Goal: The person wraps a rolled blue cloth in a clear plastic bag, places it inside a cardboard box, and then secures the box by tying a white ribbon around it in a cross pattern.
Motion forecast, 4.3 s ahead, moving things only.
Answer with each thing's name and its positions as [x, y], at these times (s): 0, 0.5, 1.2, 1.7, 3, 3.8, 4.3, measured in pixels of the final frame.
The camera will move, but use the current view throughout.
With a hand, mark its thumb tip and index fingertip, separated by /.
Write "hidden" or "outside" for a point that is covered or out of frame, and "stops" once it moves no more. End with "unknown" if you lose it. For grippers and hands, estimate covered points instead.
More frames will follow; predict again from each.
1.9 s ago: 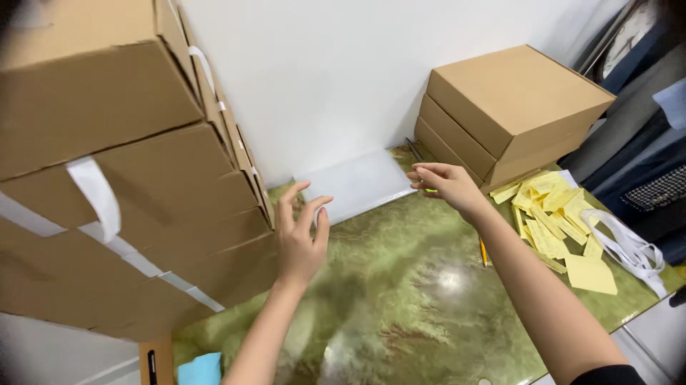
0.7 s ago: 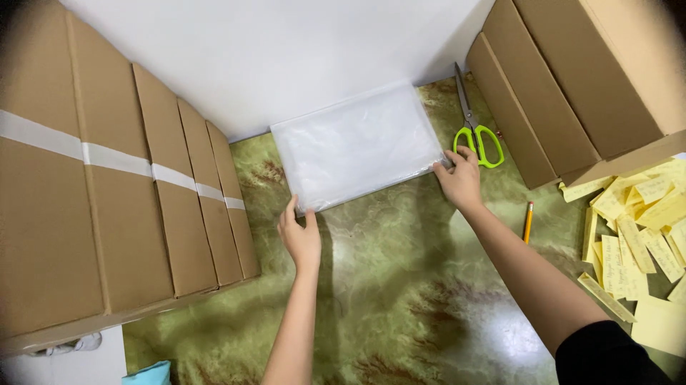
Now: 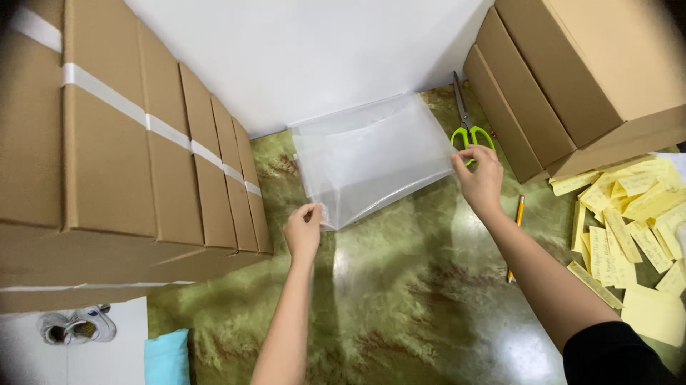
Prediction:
clear plastic bag: [371, 160] [391, 149] [398, 306] [403, 303] [397, 311] [395, 342] [392, 333]
left hand: [320, 207]/[320, 206] [279, 215]/[282, 203] [364, 296]/[335, 260] [384, 339]/[374, 311] outside outside outside
right hand: [454, 156]/[458, 155] [527, 150]/[528, 150] [427, 245]/[432, 221] [388, 332]/[379, 306] outside/[399, 384] outside outside

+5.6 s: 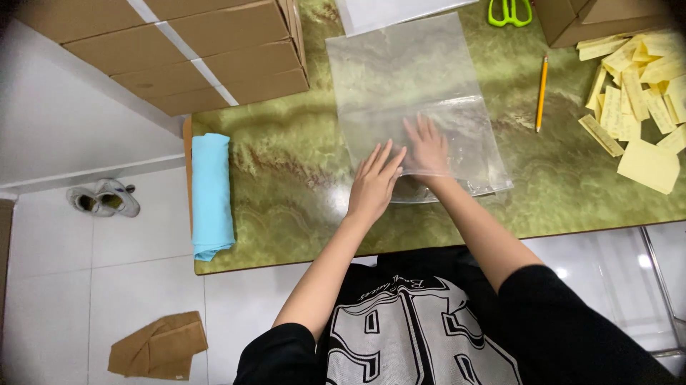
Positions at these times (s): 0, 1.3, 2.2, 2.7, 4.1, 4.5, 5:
clear plastic bag: [416, 109] [419, 96] [420, 102] [417, 96] [421, 97] stops
rolled blue cloth: [212, 197] [212, 197] [357, 153] [513, 151] [481, 181] [479, 182] [455, 209]
left hand: [401, 170]/[406, 148] [320, 180]/[295, 156] [357, 182]/[332, 162] [406, 194]/[400, 172] [378, 191]/[386, 184] [374, 186]/[378, 189] [367, 181]/[381, 164]
right hand: [397, 150]/[403, 118] [404, 172]/[415, 136] [388, 169]/[382, 160] [482, 162]/[505, 142] [465, 178]/[483, 169] [463, 181]/[479, 174] [448, 221]/[451, 192]

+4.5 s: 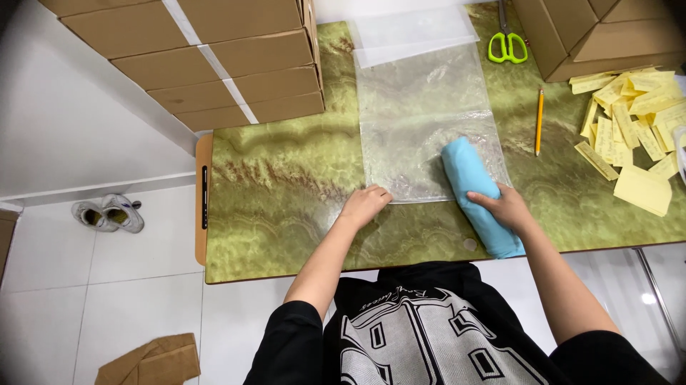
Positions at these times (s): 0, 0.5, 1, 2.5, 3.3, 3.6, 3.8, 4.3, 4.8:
clear plastic bag: [427, 115] [430, 112] [432, 112] [426, 128] [422, 137] [439, 151] stops
rolled blue cloth: [481, 197] [459, 222] [459, 205] [437, 152] [422, 135] [439, 149] [440, 146] [441, 144] [438, 130]
left hand: [382, 198]/[386, 202] [376, 192]/[390, 176] [388, 190]/[403, 173] [407, 211]/[387, 196] [368, 214]/[366, 208] [386, 192]/[379, 203] [388, 178]/[382, 190] stops
right hand: [467, 195]/[482, 190] [453, 231]/[455, 205] [452, 196]/[457, 200] [419, 181]/[425, 156] [444, 166]/[476, 138] [451, 193]/[472, 164] [419, 189]/[420, 159] [412, 169]/[416, 157] [410, 151]/[417, 136]

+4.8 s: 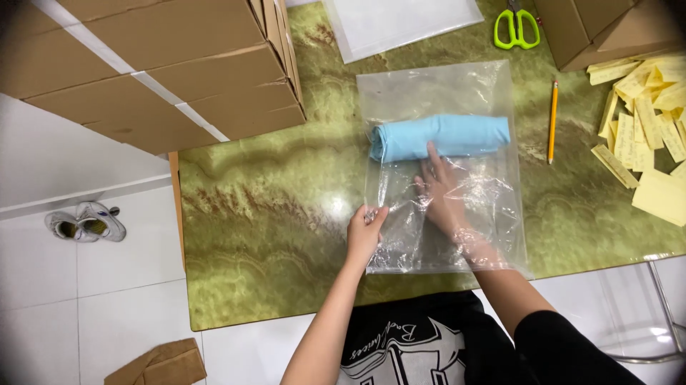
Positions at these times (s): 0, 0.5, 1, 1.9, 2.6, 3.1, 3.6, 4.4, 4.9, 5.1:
clear plastic bag: [442, 169] [440, 165] [446, 174] [445, 201] [437, 211] [438, 203] [439, 200] [437, 178] stops
rolled blue cloth: [439, 138] [435, 87] [431, 93] [431, 93] [429, 120] [436, 110] stops
left hand: [387, 210]/[382, 215] [390, 211]/[386, 219] [388, 218]/[383, 223] [377, 258]/[374, 258] [411, 174]/[401, 139] [404, 180]/[393, 146] [398, 181]/[395, 155] [405, 156]/[391, 130] [405, 217]/[400, 190] [398, 240]/[390, 214]
right hand: [410, 174]/[417, 153] [401, 126]/[410, 111] [472, 191]/[499, 164] [489, 281]/[474, 283] [440, 150]/[445, 122] [440, 161]/[443, 130] [418, 172]/[424, 149] [461, 145]/[464, 123] [406, 224]/[404, 198] [439, 244]/[439, 220]

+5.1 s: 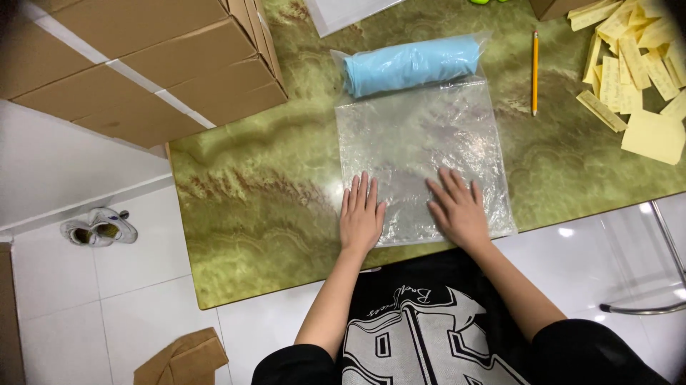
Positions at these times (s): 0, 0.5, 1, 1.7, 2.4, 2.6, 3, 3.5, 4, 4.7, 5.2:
clear plastic bag: [419, 141] [420, 148] [420, 150] [418, 151] [419, 152] [419, 151] [421, 150] [406, 70] [410, 106] [410, 174] [411, 174]
rolled blue cloth: [412, 64] [412, 64] [412, 64] [412, 64] [412, 64] [412, 64] [413, 77] [398, 59] [399, 91] [405, 148] [405, 145]
left hand: [386, 204]/[376, 179] [452, 237]/[441, 213] [476, 247]/[476, 241] [436, 249]/[431, 247] [344, 182]/[336, 171] [334, 161]/[333, 159] [340, 151]/[340, 151] [310, 22]/[316, 26] [312, 110]/[320, 112] [350, 234]/[340, 234] [351, 210]/[344, 207]
right hand: [426, 203]/[424, 179] [478, 220]/[484, 208] [516, 234]/[515, 238] [512, 238]/[509, 243] [502, 159]/[509, 148] [494, 147]/[497, 146] [497, 136]/[499, 140] [523, 21]/[521, 29] [514, 105]/[513, 115] [491, 205]/[500, 202] [480, 175]/[489, 169]

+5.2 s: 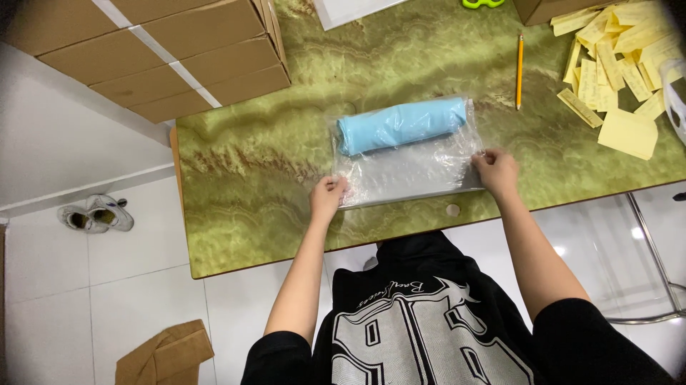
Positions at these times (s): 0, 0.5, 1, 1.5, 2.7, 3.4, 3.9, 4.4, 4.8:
cardboard box: outside outside outside outside outside outside outside outside [448, 19]
left hand: [348, 182]/[341, 181] [343, 187]/[340, 191] [346, 197]/[339, 202] [351, 200]/[331, 184] [570, 32]/[573, 28] [529, 21]/[530, 18] outside [401, 36]/[360, 42] [368, 86]/[341, 87]
right hand: [472, 157]/[482, 152] [475, 164]/[482, 166] [477, 175]/[487, 174] [488, 180]/[504, 172] outside outside outside [447, 16]/[451, 58] [476, 83]/[472, 109]

